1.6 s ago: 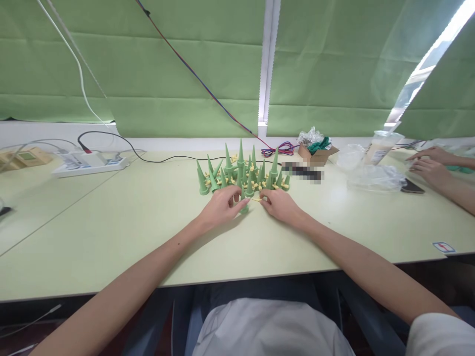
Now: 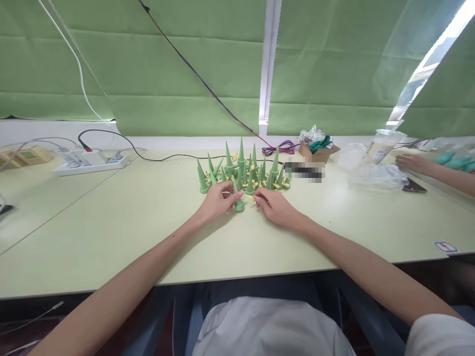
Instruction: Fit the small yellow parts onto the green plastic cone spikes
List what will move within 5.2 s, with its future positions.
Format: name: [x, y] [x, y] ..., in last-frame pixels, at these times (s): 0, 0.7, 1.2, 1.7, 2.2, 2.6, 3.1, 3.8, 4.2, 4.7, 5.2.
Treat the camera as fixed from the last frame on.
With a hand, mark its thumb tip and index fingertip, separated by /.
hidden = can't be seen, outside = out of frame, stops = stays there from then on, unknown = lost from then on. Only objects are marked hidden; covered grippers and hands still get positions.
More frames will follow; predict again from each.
green plastic cone spike: [238, 199] [238, 198] [240, 198] [241, 199] [242, 199] [242, 199] [240, 197] [243, 199] [245, 201] [247, 201] [249, 194]
left hand: [245, 192]/[234, 198] [245, 192]/[236, 198] [245, 195]/[235, 201] [247, 195]/[236, 201] [248, 196]/[237, 202] [248, 195]/[237, 201] [247, 192]/[235, 200] [252, 195]/[238, 202] [253, 196]/[240, 203] [250, 194]/[247, 194] [247, 187]/[245, 211]
right hand: [256, 196]/[256, 203] [256, 198]/[256, 204] [256, 199]/[255, 206] [255, 200]/[256, 207] [255, 200]/[256, 208] [255, 199]/[253, 205] [254, 202]/[247, 198] [253, 204]/[253, 207] [253, 201]/[261, 213] [253, 195]/[260, 208] [258, 192]/[260, 201]

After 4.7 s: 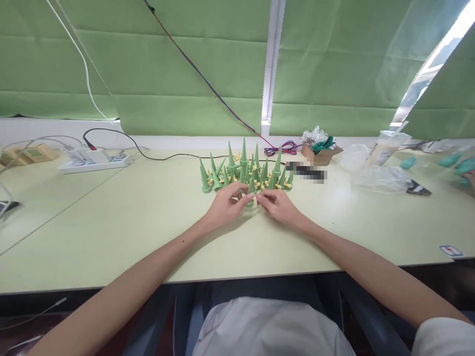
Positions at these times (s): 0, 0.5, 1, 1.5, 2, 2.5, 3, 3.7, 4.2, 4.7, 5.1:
green plastic cone spike: [249, 201] [251, 193] [253, 201] [254, 201] [255, 194] [254, 198] [253, 198] [256, 191] [255, 201] [256, 198] [256, 195]
small yellow plastic valve: [256, 200] [259, 194] [259, 195] [260, 195] [260, 197] [260, 199] [260, 200] [262, 189] [260, 195] stops
left hand: [253, 194]/[249, 194] [250, 187]/[247, 211] [255, 196]/[246, 210] [257, 203]/[248, 202] [255, 199]/[255, 191] [253, 189]/[254, 207] [257, 200]/[250, 210] [253, 190]/[250, 208] [258, 200]/[248, 209] [255, 203]/[258, 196] [253, 191]/[252, 206]
right hand: [256, 195]/[262, 208] [260, 192]/[262, 201] [261, 193]/[268, 205] [261, 192]/[271, 206] [262, 188]/[271, 204] [261, 191]/[267, 202] [260, 192]/[270, 206] [263, 186]/[268, 199] [261, 191]/[268, 203] [261, 190]/[272, 205] [263, 189]/[268, 202]

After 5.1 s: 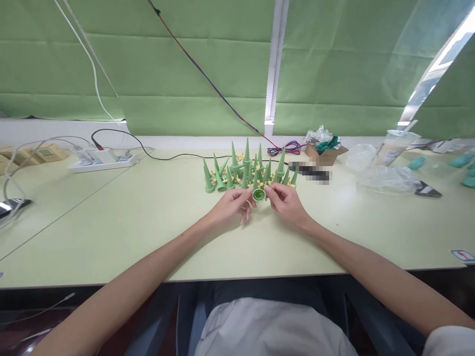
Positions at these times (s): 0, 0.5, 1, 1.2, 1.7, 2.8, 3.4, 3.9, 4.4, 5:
left hand: [257, 190]/[255, 206] [260, 203]/[253, 208] [255, 196]/[253, 194] [253, 189]/[248, 199] [257, 193]/[255, 209] [255, 189]/[256, 209] [258, 197]/[253, 210] [259, 203]/[255, 206] [256, 192]/[255, 214] [263, 206]/[252, 206]

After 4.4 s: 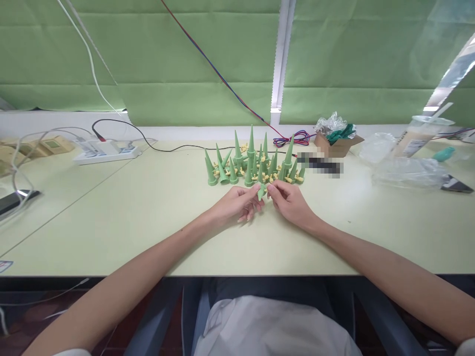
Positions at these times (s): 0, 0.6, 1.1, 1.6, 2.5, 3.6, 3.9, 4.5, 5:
green plastic cone spike: [262, 192] [263, 196] [262, 188] [259, 196] [262, 184] [263, 194] [265, 182] [261, 197] [262, 194]
left hand: [261, 184]/[260, 208] [268, 199]/[256, 199] [259, 182]/[261, 206] [262, 187]/[263, 204] [259, 182]/[256, 199] [268, 198]/[259, 192] [263, 188]/[259, 196] [262, 189]/[261, 203] [267, 196]/[257, 203]

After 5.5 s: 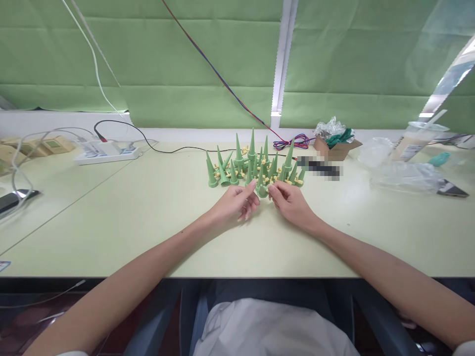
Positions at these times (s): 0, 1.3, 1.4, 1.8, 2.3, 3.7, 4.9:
green plastic cone spike: [261, 189] [261, 191] [260, 193] [260, 199] [260, 196] [260, 191] [260, 196]
left hand: [260, 181]/[258, 206] [264, 190]/[265, 207] [264, 193]/[265, 205] stops
right hand: [270, 186]/[274, 201] [270, 187]/[273, 200] [269, 189]/[272, 202] [267, 191]/[272, 207] [266, 192]/[277, 208] [258, 202]/[276, 209] [261, 208]/[270, 213]

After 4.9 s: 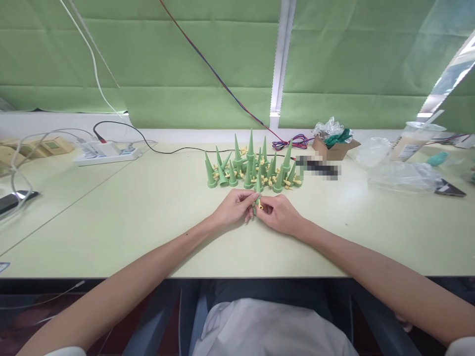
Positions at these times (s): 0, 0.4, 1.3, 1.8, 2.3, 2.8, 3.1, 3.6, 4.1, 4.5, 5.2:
green plastic cone spike: [258, 197] [256, 204] [249, 210] [250, 212] [250, 212] [250, 212] [250, 212] [250, 212] [250, 212] [251, 211] [248, 194]
small yellow plastic valve: [260, 206] [261, 204] [257, 211] [257, 212] [257, 212] [257, 212] [257, 212] [257, 212] [257, 212] [260, 212] [256, 196]
small yellow plastic part: hidden hidden hidden hidden [286, 188] [264, 191] [262, 192] [262, 192] [263, 196] [271, 197] [267, 197]
left hand: [265, 194]/[260, 209] [263, 193]/[256, 207] [253, 194]/[252, 198] [248, 192]/[247, 198] [248, 192]/[248, 200] [264, 202]/[260, 200] [265, 204]/[259, 201] [260, 200]/[262, 199] [259, 195]/[259, 201] [263, 204]/[256, 212] [255, 191]/[255, 188]
right hand: [259, 208]/[269, 214] [256, 206]/[272, 214] [293, 186]/[290, 187] [292, 188]/[291, 188] [291, 189]/[292, 191] [265, 193]/[267, 197] [261, 194]/[262, 198] [263, 191]/[267, 197] [264, 192]/[266, 196] [269, 185]/[272, 189] [267, 192]/[268, 194]

